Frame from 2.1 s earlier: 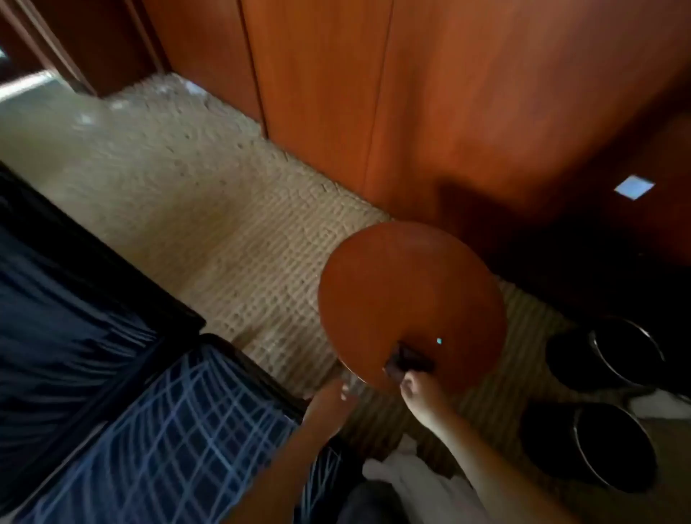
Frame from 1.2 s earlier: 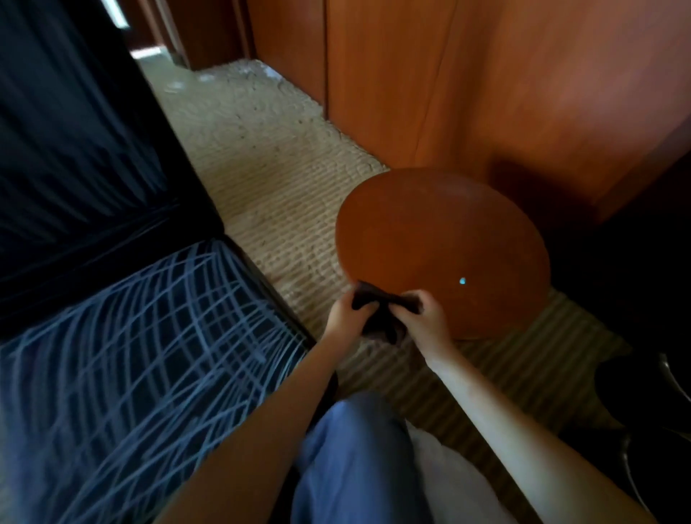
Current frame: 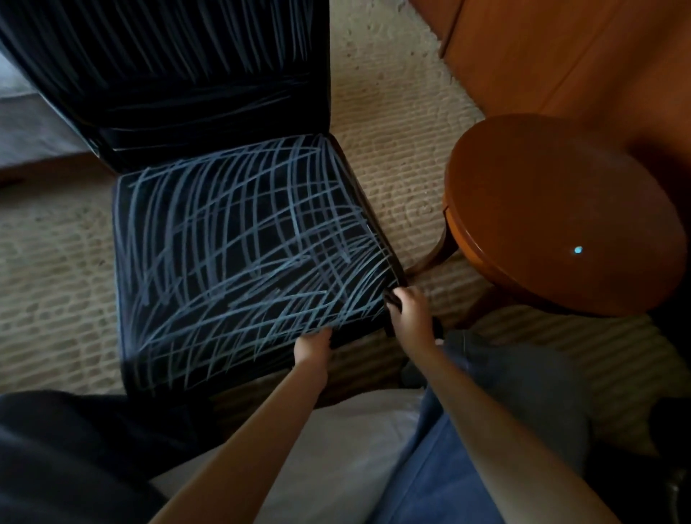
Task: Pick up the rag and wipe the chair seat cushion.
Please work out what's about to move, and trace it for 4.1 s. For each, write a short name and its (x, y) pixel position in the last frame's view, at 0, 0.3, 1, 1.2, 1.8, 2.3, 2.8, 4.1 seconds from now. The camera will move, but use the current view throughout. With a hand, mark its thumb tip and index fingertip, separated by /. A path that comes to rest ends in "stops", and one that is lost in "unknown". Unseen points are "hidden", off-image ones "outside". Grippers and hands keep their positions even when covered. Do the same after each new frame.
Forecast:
dark brown rag: (393, 299) (403, 288) (378, 310) (374, 313) (356, 306) (333, 315) (299, 311) (256, 358)
black swivel chair with chalk marks: (243, 243) (250, 247) (252, 244) (255, 245) (261, 243) (269, 242) (277, 231) (295, 229)
left hand: (329, 331)/(328, 335) (306, 332)/(304, 329) (278, 339)/(251, 306) (277, 340)/(249, 307) (278, 342)/(251, 307) (280, 336)/(253, 302) (170, 346)/(131, 338) (142, 369)/(143, 377)
right hand: (390, 303)/(391, 296) (402, 295)/(400, 284) (388, 313)/(380, 308) (383, 318)/(374, 314) (367, 309)/(360, 307) (340, 319)/(334, 319) (310, 312)/(302, 310) (264, 368)/(262, 370)

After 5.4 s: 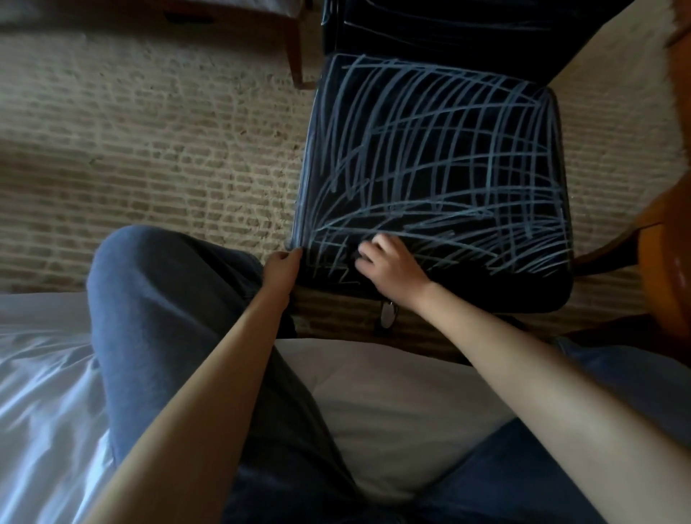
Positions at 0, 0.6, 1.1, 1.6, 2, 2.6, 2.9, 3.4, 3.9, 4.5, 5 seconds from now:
dark brown rag: (357, 257) (339, 251) (355, 255) (334, 298) (323, 260) (364, 274) (495, 259) (498, 267) (496, 280) (522, 279) (547, 295)
black swivel chair with chalk marks: (434, 178) (434, 177) (435, 175) (437, 178) (437, 178) (443, 180) (443, 182) (445, 184) (449, 181) (446, 179) (441, 178)
left hand: (300, 246)/(303, 260) (294, 245)/(302, 255) (305, 257)/(302, 261) (317, 271)/(311, 274) (299, 275)/(312, 279) (330, 278)/(329, 280) (359, 286)/(340, 269) (332, 265)/(308, 259) (402, 284)/(376, 246) (404, 272)/(351, 226) (398, 271)/(342, 217)
right hand: (372, 261)/(369, 264) (350, 252)/(341, 255) (358, 288)/(347, 283) (337, 307)/(335, 309) (332, 260)/(323, 260) (367, 278)/(357, 270) (501, 261)/(500, 252) (508, 276)/(502, 267) (511, 292)/(502, 283) (541, 291)/(528, 281) (562, 301)/(549, 298)

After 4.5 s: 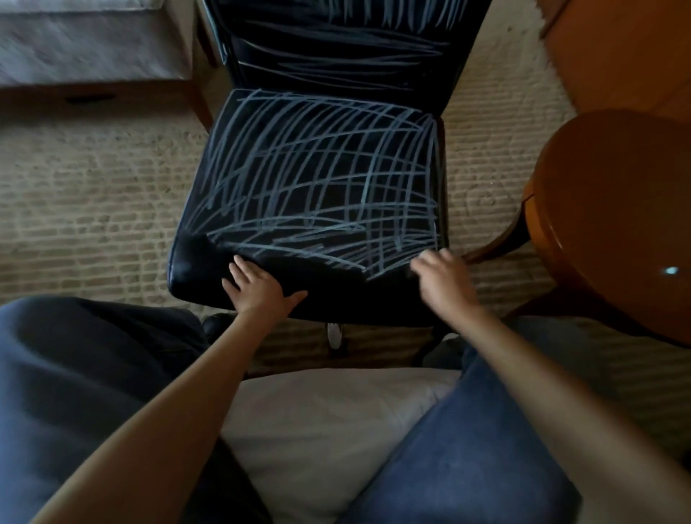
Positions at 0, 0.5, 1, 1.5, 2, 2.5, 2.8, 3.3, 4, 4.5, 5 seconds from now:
dark brown rag: (416, 272) (442, 282) (383, 274) (355, 277) (346, 254) (325, 243) (309, 274) (300, 248) (278, 240) (254, 267) (225, 273)
left hand: (305, 292)/(245, 259) (300, 291)/(234, 253) (300, 290)/(235, 254) (303, 289)/(238, 255) (296, 288)/(242, 255) (263, 283)/(240, 267) (251, 269)/(185, 235) (244, 272)/(184, 247) (213, 286)/(188, 282) (214, 288)/(192, 292) (221, 292)/(205, 288)
right hand: (434, 279)/(421, 273) (456, 284)/(444, 285) (400, 281)/(385, 274) (375, 272)/(360, 271) (365, 251)/(352, 245) (344, 244)/(332, 237) (315, 285)/(303, 285) (310, 245)/(299, 247) (291, 242)/(279, 241) (265, 268)/(257, 272) (238, 273)/(236, 282)

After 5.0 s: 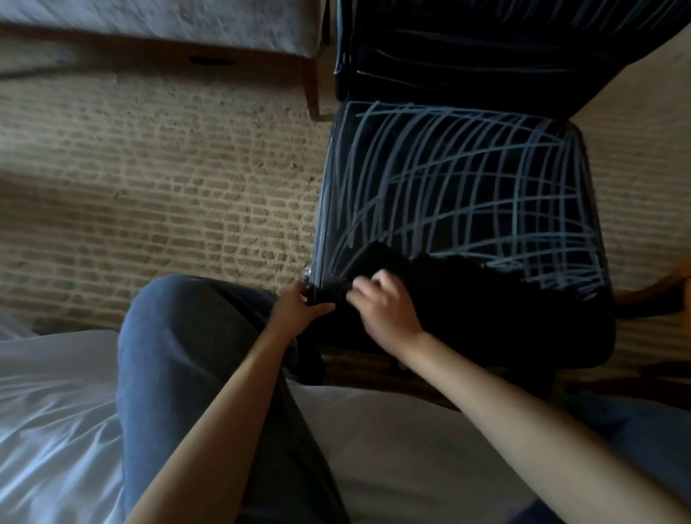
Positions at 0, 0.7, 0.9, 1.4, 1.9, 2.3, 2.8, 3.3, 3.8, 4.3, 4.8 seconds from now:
dark brown rag: (350, 292) (326, 240) (325, 288) (450, 276) (572, 316) (524, 329) (532, 337) (528, 391) (526, 350) (519, 341) (472, 314)
left hand: (335, 307)/(317, 297) (338, 306)/(319, 297) (338, 306)/(320, 298) (366, 290)/(336, 258) (379, 284)/(336, 250) (435, 304)/(411, 264) (437, 302)/(404, 262) (435, 302)/(403, 262) (434, 301)/(403, 260) (426, 300)/(404, 263) (403, 308)/(400, 270)
right hand: (365, 296)/(358, 304) (348, 242)/(337, 243) (339, 283)/(333, 287) (470, 267)/(458, 258) (610, 303)/(597, 285) (531, 353)/(535, 331) (558, 355)/(543, 348) (539, 394)/(520, 371) (541, 369)/(526, 355) (497, 360)/(484, 356) (493, 323)/(480, 319)

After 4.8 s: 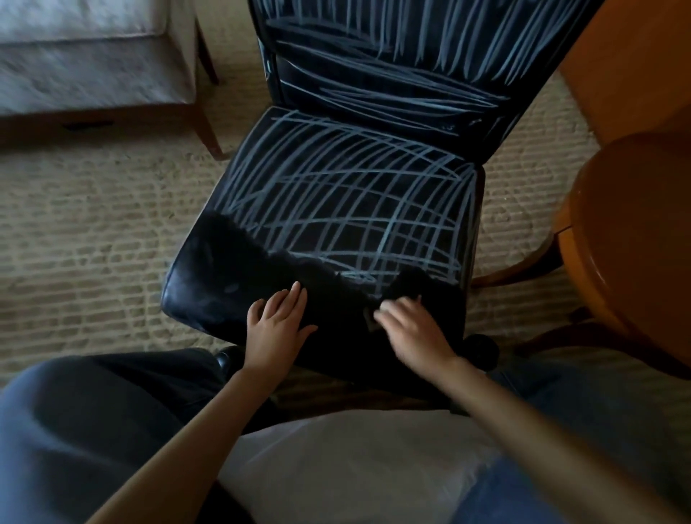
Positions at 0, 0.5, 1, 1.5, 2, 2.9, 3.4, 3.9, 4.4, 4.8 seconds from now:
dark brown rag: (374, 319) (367, 293) (361, 261) (338, 246) (311, 249) (277, 256) (252, 270) (226, 272) (238, 264) (288, 252)
left hand: (310, 330)/(300, 294) (326, 339)/(314, 303) (261, 312)/(217, 282) (258, 311)/(227, 297) (234, 299)/(206, 295) (248, 319)/(221, 320) (255, 321)/(231, 316) (265, 330)/(247, 323) (265, 326)/(248, 328) (247, 310)/(215, 265)
right hand: (392, 322)/(383, 321) (387, 294)/(376, 292) (381, 261)/(372, 258) (359, 244)/(347, 238) (328, 248)/(316, 242) (296, 255)/(281, 249) (274, 270)/(256, 262) (248, 265)/(233, 266) (259, 258)/(242, 254) (308, 246)/(291, 240)

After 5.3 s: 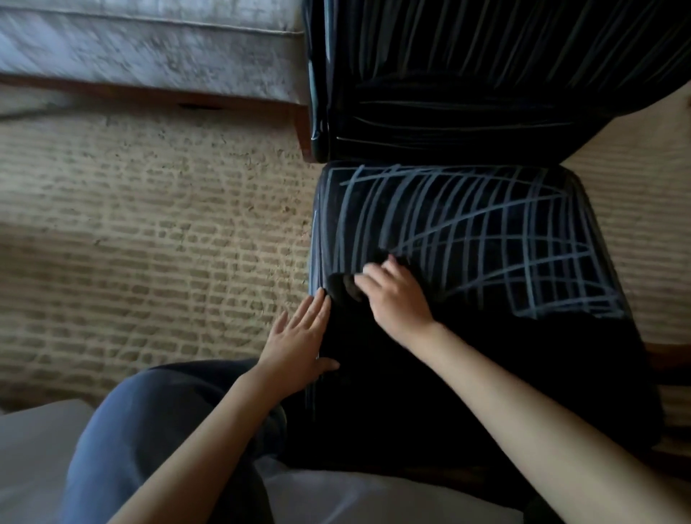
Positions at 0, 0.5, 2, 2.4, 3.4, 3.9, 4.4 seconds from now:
dark brown rag: (353, 285) (333, 280) (317, 193) (310, 210) (343, 177) (370, 176) (384, 188)
black swivel chair with chalk marks: (470, 292) (468, 292) (447, 269) (445, 265) (452, 268) stops
left hand: (339, 357)/(326, 287) (324, 317)/(333, 287) (335, 307)/(327, 243) (334, 306)/(328, 242) (348, 303)/(332, 236) stops
right hand: (373, 280)/(364, 282) (348, 265)/(339, 265) (336, 191)/(328, 192) (330, 213)/(323, 217) (356, 186)/(354, 184) (386, 183)/(379, 179) (402, 196)/(395, 195)

